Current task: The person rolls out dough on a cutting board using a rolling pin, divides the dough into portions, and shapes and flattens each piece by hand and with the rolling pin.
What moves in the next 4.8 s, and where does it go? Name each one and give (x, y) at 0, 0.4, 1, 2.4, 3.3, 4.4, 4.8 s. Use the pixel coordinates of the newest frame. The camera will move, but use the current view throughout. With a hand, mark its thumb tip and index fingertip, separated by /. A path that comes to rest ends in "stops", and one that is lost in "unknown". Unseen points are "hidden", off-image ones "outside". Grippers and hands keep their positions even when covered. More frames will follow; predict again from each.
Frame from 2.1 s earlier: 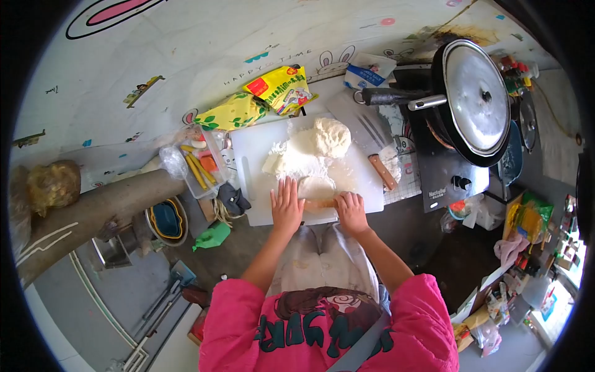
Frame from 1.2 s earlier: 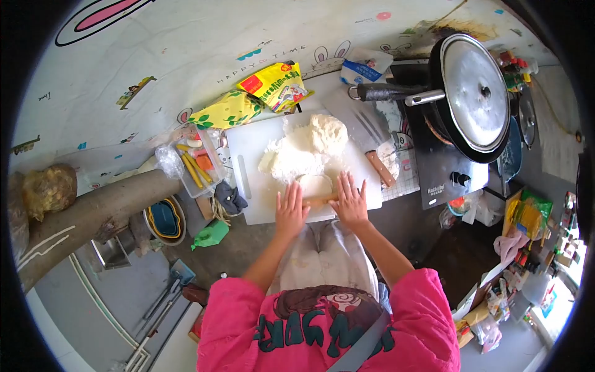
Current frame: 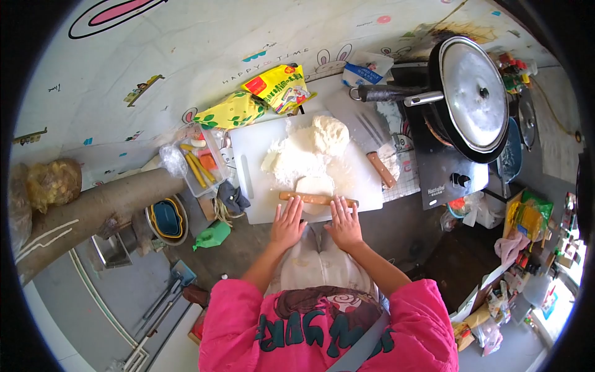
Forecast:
wooden rolling pin: (319, 199) (320, 182) (315, 219) (320, 197) (309, 228) (314, 192) (314, 190)
left hand: (305, 222)/(301, 200) (312, 190)/(304, 166) (307, 186)/(310, 176) (309, 187)/(302, 166) (313, 196)/(312, 186) (300, 196)/(279, 184) (298, 191)/(276, 179)
right hand: (326, 226)/(334, 200) (325, 186)/(342, 162) (331, 223)/(327, 214) (327, 204)/(334, 190) (331, 228)/(327, 220) (329, 179)/(340, 162) (327, 176)/(344, 155)

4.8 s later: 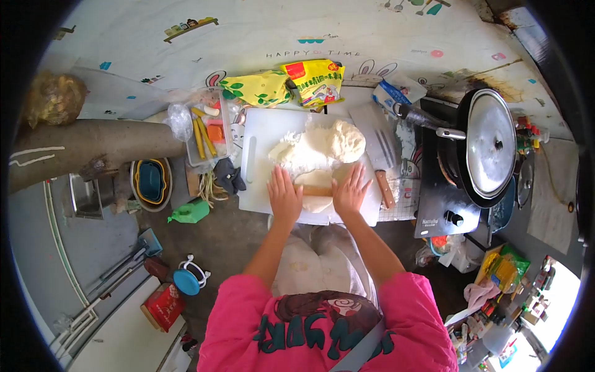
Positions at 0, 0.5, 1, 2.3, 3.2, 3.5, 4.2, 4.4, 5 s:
wooden rolling pin: (317, 191) (315, 203) (322, 226) (327, 195) (324, 194) (325, 189) (326, 192) (327, 189) (326, 195)
left hand: (301, 188)/(283, 169) (299, 205)/(285, 185) (315, 186)/(318, 175) (308, 204)/(314, 192) (315, 205)/(318, 190) (315, 200)/(317, 179) (317, 201)/(311, 175) (317, 198)/(314, 175) (316, 213)/(317, 188)
right hand: (333, 181)/(355, 165) (328, 212)/(341, 192) (335, 231)/(335, 221) (330, 212)/(330, 209) (321, 213)/(325, 191) (319, 203)/(327, 183) (326, 209)/(338, 184) (330, 196)/(344, 173) (322, 219)/(334, 192)

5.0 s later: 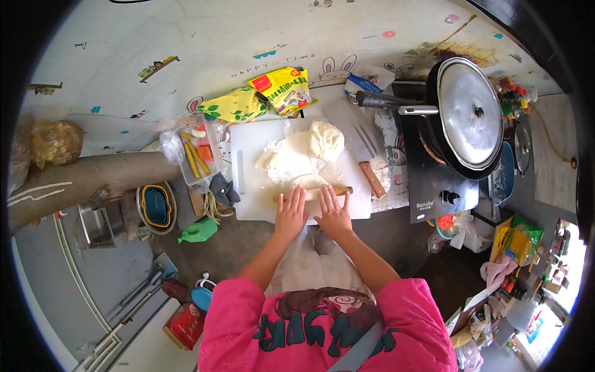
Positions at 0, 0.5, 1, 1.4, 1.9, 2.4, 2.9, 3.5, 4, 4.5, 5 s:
wooden rolling pin: (313, 194) (313, 191) (312, 191) (313, 196) (312, 211) (320, 226) (334, 217) (334, 227) (310, 202) (308, 187) (306, 208)
flattened dough piece: (311, 188) (310, 188) (310, 187) (310, 189) (314, 194) (315, 203) (303, 192) (309, 187) stops
left hand: (307, 213)/(303, 189) (309, 202)/(299, 178) (307, 207)/(307, 187) (313, 202)/(312, 187) (309, 189)/(310, 183) (310, 192)/(311, 181) (293, 184)/(294, 181) (296, 196)/(296, 191) (286, 201)/(276, 182) (290, 170)/(276, 151) (288, 211)/(277, 192)
right hand: (314, 218)/(320, 191) (313, 210)/(327, 178) (322, 213)/(325, 186) (331, 216)/(327, 198) (331, 217)/(330, 212) (341, 228)/(338, 221) (355, 217)/(354, 211) (353, 226)/(353, 221) (322, 207)/(323, 198) (322, 178)/(328, 165) (322, 220)/(321, 204)

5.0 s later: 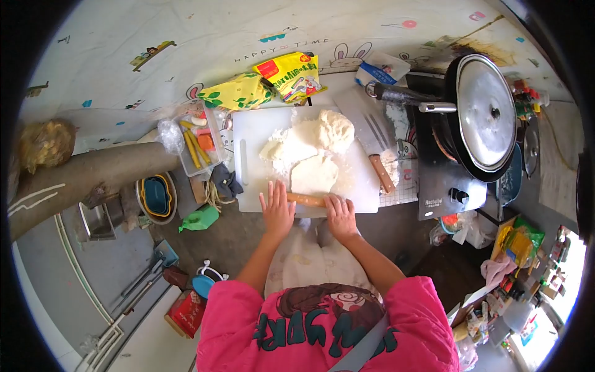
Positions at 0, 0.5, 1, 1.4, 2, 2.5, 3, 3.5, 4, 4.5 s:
wooden rolling pin: (312, 201) (317, 225) (319, 227) (322, 228) (314, 229) (305, 192) (296, 172) (308, 203) (303, 189) (304, 188)
flattened dough piece: (313, 179) (316, 179) (322, 182) (325, 188) (311, 188) (303, 190) stops
left hand: (293, 204)/(282, 184) (299, 177)/(292, 171) (322, 203)/(326, 200) (321, 205)/(318, 199) (290, 199)/(287, 196) (288, 195)/(270, 178) unknown
right hand: (329, 214)/(327, 197) (333, 227)/(326, 217) (333, 228)/(327, 219) (336, 229)/(327, 220) (331, 228)/(322, 220) (320, 195)/(315, 180) (307, 158)/(303, 142) (318, 229)/(321, 203) (313, 202)/(317, 174) (323, 190)/(321, 180)

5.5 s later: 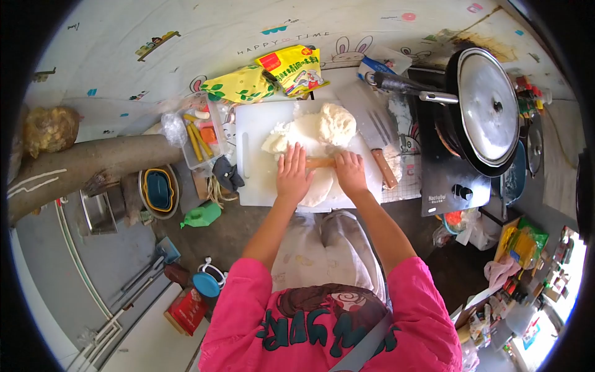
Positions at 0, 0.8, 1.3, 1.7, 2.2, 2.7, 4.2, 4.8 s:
wooden rolling pin: (321, 163) (316, 167) (317, 173) (315, 188) (318, 178) (329, 185) (341, 177) (353, 168)
flattened dough piece: (315, 183) (308, 184) (311, 184) (308, 181) (307, 181) (307, 182) (302, 194) (311, 183)
left hand: (313, 173)/(302, 149) (296, 194)/(290, 169) (309, 177)/(302, 152) (301, 209)/(302, 183) (305, 193)/(305, 167) (337, 186)/(345, 163) (298, 185)/(304, 177) (318, 169)/(321, 158)
right hand: (338, 165)/(338, 158) (325, 179)/(328, 160) (324, 174)/(344, 155) (319, 203)/(338, 184) (329, 190)/(334, 182) (334, 200)/(347, 191) (329, 197)/(340, 194) (342, 187)/(350, 186)

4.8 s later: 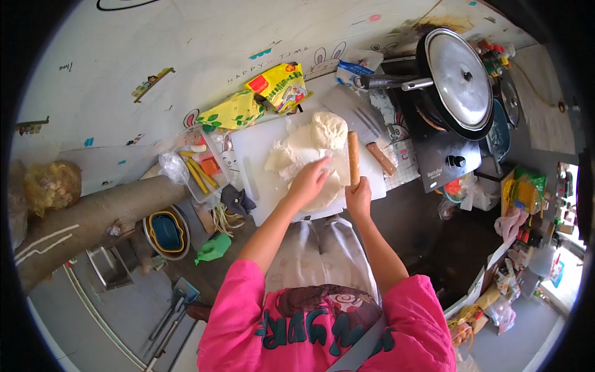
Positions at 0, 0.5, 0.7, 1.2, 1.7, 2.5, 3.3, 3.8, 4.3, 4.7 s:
wooden rolling pin: (354, 166) (308, 169) (304, 175) (321, 189) (330, 189) (325, 159) (328, 170) (339, 176) (326, 164) (355, 173)
flattened dough piece: (320, 189) (310, 192) (311, 192) (314, 198) (316, 177) (312, 179) (312, 179) (312, 179) (316, 182) (325, 187)
left hand: (324, 174)/(325, 163) (298, 192)/(288, 181) (298, 190)/(290, 182) (301, 196)/(298, 190) (304, 200)/(307, 195) (293, 171)/(286, 150) (307, 179)/(305, 168) (297, 162)/(296, 150) (305, 174)/(306, 167) (305, 188)/(303, 180)
right hand: (349, 185)/(356, 182) (322, 173)/(319, 162) (321, 180)/(321, 176) (332, 194)/(332, 190) (343, 182)/(342, 182) (328, 178)/(337, 171) (332, 188)/(339, 180) (342, 195)/(348, 188) (336, 174)/(338, 167) (348, 186)/(356, 182)

